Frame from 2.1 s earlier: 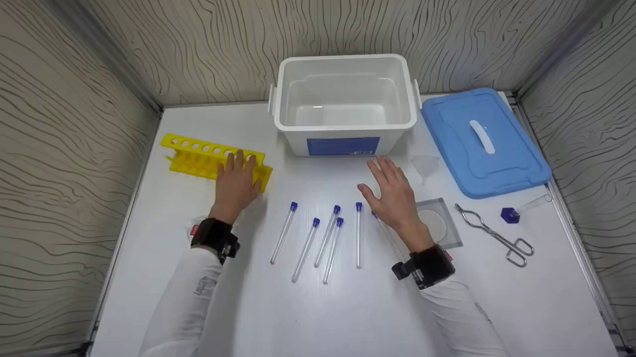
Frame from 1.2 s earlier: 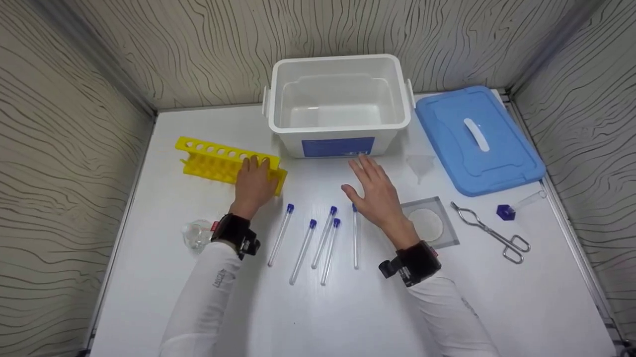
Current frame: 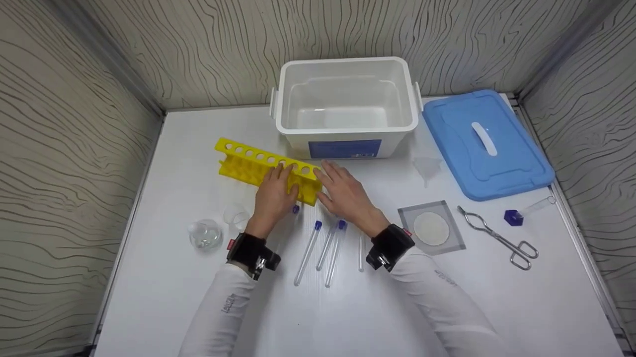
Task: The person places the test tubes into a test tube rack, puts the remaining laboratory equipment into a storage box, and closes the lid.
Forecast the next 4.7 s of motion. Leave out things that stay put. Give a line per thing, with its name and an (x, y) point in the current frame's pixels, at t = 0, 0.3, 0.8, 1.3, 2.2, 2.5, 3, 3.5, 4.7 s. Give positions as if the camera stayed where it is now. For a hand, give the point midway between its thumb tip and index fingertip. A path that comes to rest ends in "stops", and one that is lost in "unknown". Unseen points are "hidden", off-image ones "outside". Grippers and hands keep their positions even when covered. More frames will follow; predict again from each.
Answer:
yellow test tube rack: (269, 170) (268, 170) (267, 170) (279, 169) (292, 172) (296, 173) (313, 173) (324, 175) (335, 181)
left hand: (302, 183) (285, 177) (263, 176) (258, 174) (267, 168) (271, 171) (285, 175) (295, 178) (305, 189)
right hand: (324, 189) (313, 192) (315, 193) (330, 188) (342, 190) (348, 188) (364, 186) (376, 186) unknown

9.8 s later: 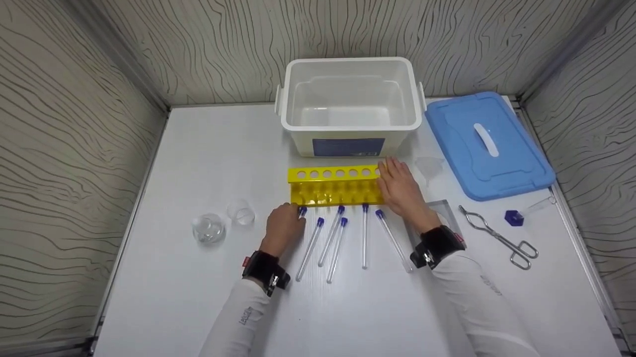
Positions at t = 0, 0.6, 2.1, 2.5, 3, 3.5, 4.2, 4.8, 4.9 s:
blue-capped test tube: (292, 237) (291, 235) (287, 182) (291, 165) (299, 160) (299, 167) (299, 174) stops
left hand: (308, 226) (305, 226) (308, 177) (307, 159) (313, 154) (311, 160) (310, 170) stops

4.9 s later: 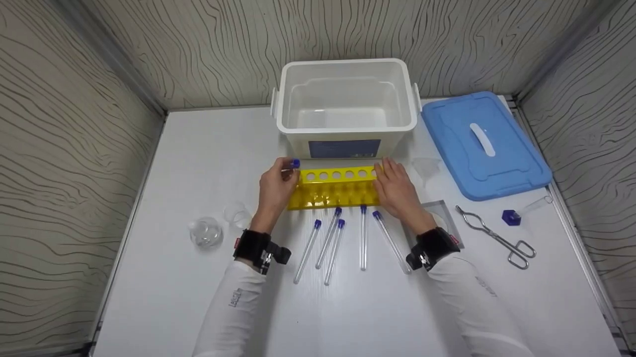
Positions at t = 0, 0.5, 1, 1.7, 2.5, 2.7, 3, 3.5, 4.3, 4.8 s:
blue-capped test tube: (306, 252) (306, 252) (306, 252) (306, 252) (306, 252) (305, 251) (302, 250) (301, 249) (301, 236) (301, 224)
left hand: (305, 175) (298, 176) (307, 191) (325, 223) (324, 236) (324, 237) (324, 237) (322, 236) (324, 222) (322, 213)

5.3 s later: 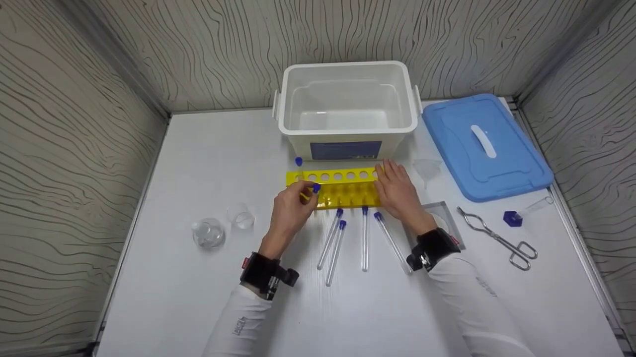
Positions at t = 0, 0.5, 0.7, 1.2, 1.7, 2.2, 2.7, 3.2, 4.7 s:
blue-capped test tube: (303, 208) (304, 184) (305, 176) (307, 167) (310, 168) (311, 173) (311, 177) stops
left hand: (324, 199) (323, 176) (321, 167) (319, 160) (320, 160) (321, 165) (321, 171) (320, 175) (332, 202)

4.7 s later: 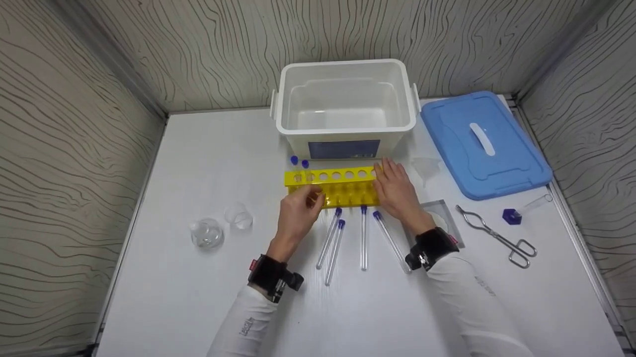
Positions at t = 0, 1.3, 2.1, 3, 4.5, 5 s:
blue-capped test tube: (328, 238) (328, 238) (320, 235) (324, 212) (321, 166) (323, 172)
left hand: (330, 202) (343, 225) (340, 225) (347, 212) (332, 163) (334, 170)

